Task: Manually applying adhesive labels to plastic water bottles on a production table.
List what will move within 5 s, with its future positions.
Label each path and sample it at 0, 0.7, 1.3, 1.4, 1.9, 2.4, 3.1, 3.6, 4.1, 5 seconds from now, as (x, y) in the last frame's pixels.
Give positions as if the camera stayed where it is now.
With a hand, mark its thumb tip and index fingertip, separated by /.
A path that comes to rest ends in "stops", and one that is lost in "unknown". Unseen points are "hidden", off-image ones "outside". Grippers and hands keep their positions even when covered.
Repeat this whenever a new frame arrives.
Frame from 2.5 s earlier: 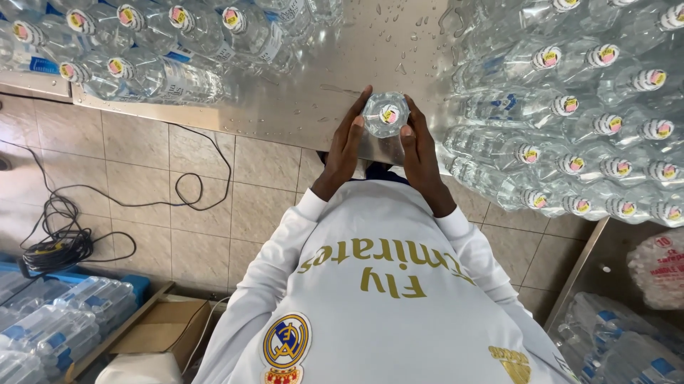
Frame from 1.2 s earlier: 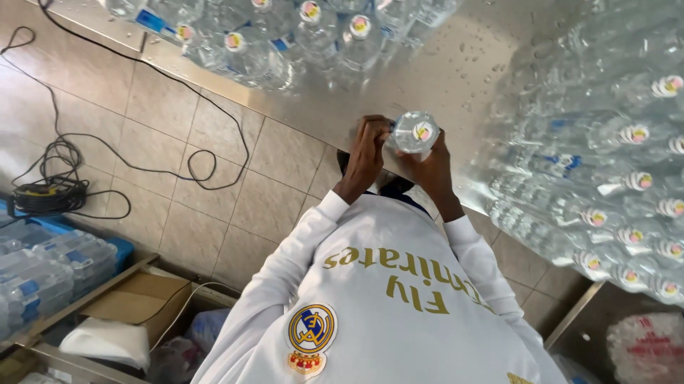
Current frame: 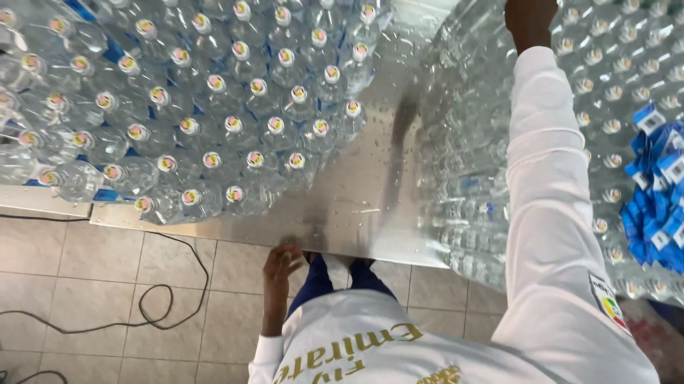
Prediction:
clear plastic water bottle: hidden (428, 157) (442, 227) stops
blue and white bottle label: hidden hidden hidden hidden outside (513, 235) (425, 239) (431, 245) stops
left hand: (288, 254)/(292, 248) (344, 242)/(350, 239) (398, 243)/(402, 238) (393, 244)/(397, 239) (395, 244)/(401, 239) (482, 268)/(474, 235) (405, 229)/(396, 221) (414, 224)/(420, 234) (445, 228)/(447, 209) (436, 247)/(426, 222)
right hand: outside (443, 135)/(454, 125) (510, 189)/(516, 169) (609, 174)/(610, 158) (673, 182)/outside (533, 224)/(543, 217) (477, 227)/(440, 220) (420, 251)/(430, 238) (434, 242)/(440, 243) (441, 238)/(454, 230)

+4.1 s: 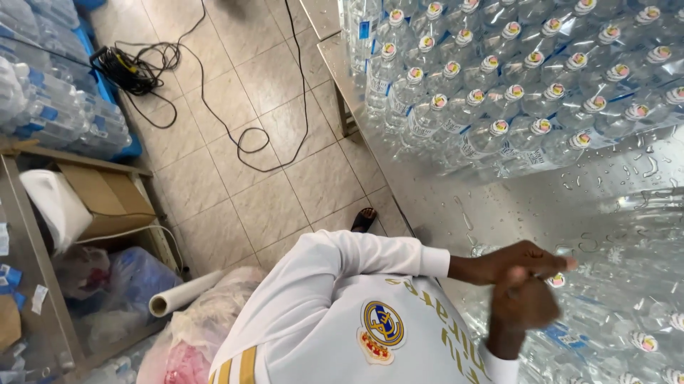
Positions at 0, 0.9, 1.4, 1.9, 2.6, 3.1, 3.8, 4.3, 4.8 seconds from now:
blue and white bottle label: (537, 271) (539, 273) (529, 258) (540, 279) (552, 295) (539, 286) (562, 303) (551, 304) (542, 310)
left hand: (559, 275)/(576, 267) (542, 273)/(549, 256) (544, 266)/(533, 249) (553, 258)/(551, 266) (568, 296)/(593, 291) (568, 259)/(553, 277) (550, 301)/(553, 290) (542, 306)/(558, 292) (551, 280)/(568, 286)
right hand: (536, 274)/(530, 286) (549, 277)/(569, 282) (519, 269)/(552, 268) (570, 284)/(566, 295) (561, 297)/(539, 313) (557, 297)/(566, 290) (575, 313)/(572, 316) (571, 317)/(572, 319) (566, 335)/(563, 324)

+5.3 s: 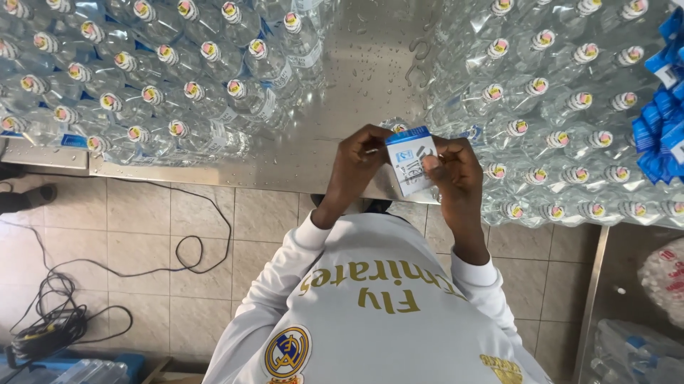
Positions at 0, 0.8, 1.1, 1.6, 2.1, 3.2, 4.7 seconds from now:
clear plastic water bottle: (394, 130) (394, 130) (389, 139) (397, 133) (397, 131) (400, 130) (203, 173)
blue and white bottle label: (413, 161) (386, 130) (387, 130) (400, 121) (399, 122) (398, 136) (223, 182)
left hand: (394, 147)/(395, 134) (361, 136)/(369, 107) (390, 135)/(402, 114) (383, 133)/(397, 108) (381, 139)/(391, 109) (372, 138)/(375, 114) (213, 183)/(199, 169)
right hand: (429, 158)/(433, 152) (390, 150)/(391, 148) (386, 153)/(390, 148) (412, 142)/(412, 131) (415, 131)/(408, 109) (416, 141)/(412, 118) (249, 180)/(254, 165)

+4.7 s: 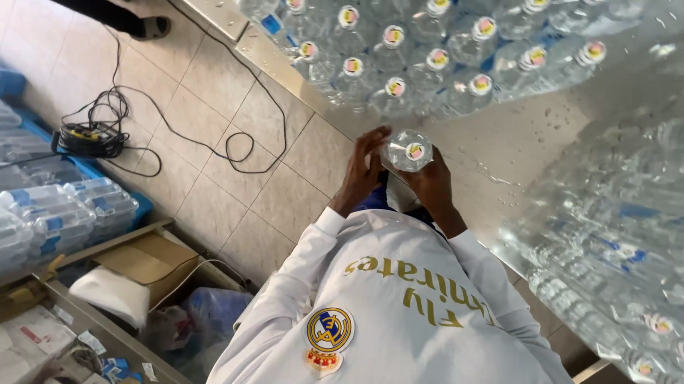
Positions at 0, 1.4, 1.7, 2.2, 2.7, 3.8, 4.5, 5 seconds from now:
clear plastic water bottle: (407, 154) (259, 39) (251, 20) stops
blue and white bottle label: (400, 162) hidden hidden (246, 21) stops
clear plastic water bottle: hidden hidden hidden outside outside (599, 220) stops
blue and white bottle label: hidden hidden hidden hidden hidden outside outside (648, 293)
left hand: (380, 150)/(381, 132) (267, 46)/(237, 32) (306, 118)/(298, 117) (356, 204)/(359, 193) (414, 209)/(416, 202) (533, 218)/(545, 217) outside (602, 249)/(597, 258)
right hand: (399, 161)/(417, 152) (434, 196)/(434, 184) (580, 217)/(580, 201) outside outside outside outside (592, 257)/(585, 271)

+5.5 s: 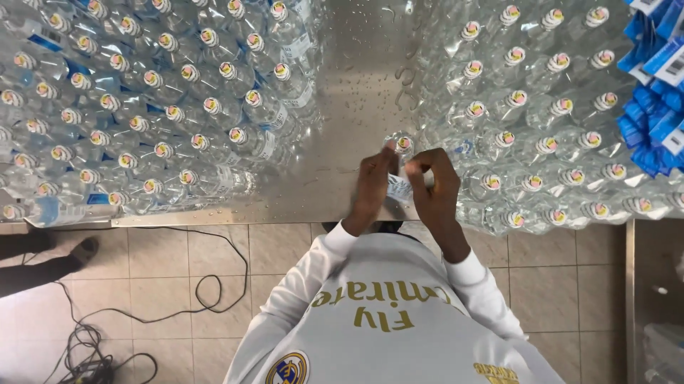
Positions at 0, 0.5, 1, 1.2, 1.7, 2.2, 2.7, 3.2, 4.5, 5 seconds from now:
blue and white bottle label: (399, 187) (404, 172) (405, 185) (403, 177) (413, 182) (430, 181) (424, 185) (418, 176) (406, 141) (405, 137)
left hand: (392, 141)/(391, 174) (397, 161)/(402, 158) (400, 170)/(392, 161) (397, 167)/(388, 167) (389, 170)/(384, 159) (407, 177)/(408, 172) (399, 186)/(406, 154) (386, 157)/(418, 126) (395, 150)/(404, 125) (394, 139)/(397, 130)
right hand: (404, 164)/(412, 165) (407, 171)/(419, 157) (412, 168)/(413, 166) (410, 168)/(412, 163) (422, 169)/(423, 169) (435, 172)/(435, 170) (450, 169)/(445, 169) (440, 168)/(443, 161) (421, 148)/(424, 135) (418, 151)/(424, 122)

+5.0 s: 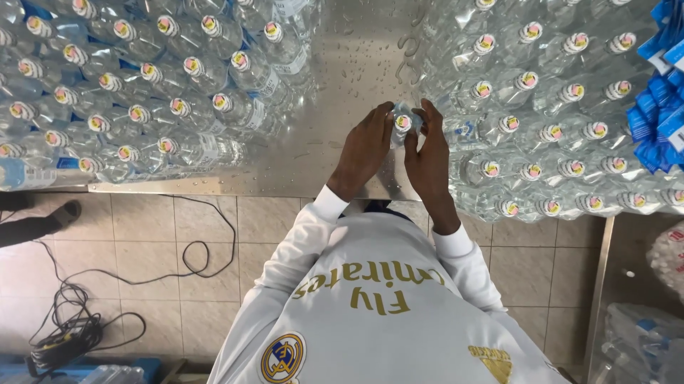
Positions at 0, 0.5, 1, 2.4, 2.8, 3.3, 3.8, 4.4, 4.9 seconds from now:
blue and white bottle label: (403, 115) (401, 113) (401, 112) (391, 132) (391, 133) (400, 134) (400, 134) (395, 137) (386, 146)
left hand: (391, 117)/(394, 106) (385, 121)/(387, 101) (385, 121)/(386, 102) (376, 134)/(384, 106) (378, 133)/(385, 103) (376, 130)/(386, 106) (376, 129)/(385, 107) (373, 137)/(377, 116) (367, 138)/(370, 133)
right hand: (416, 132)/(425, 100) (414, 132)/(422, 106) (413, 132)/(424, 104) (410, 143)/(420, 114) (401, 146)/(417, 117) (423, 139)/(420, 115) (425, 136)/(420, 114) (426, 142)/(427, 116) (374, 155)/(411, 122)

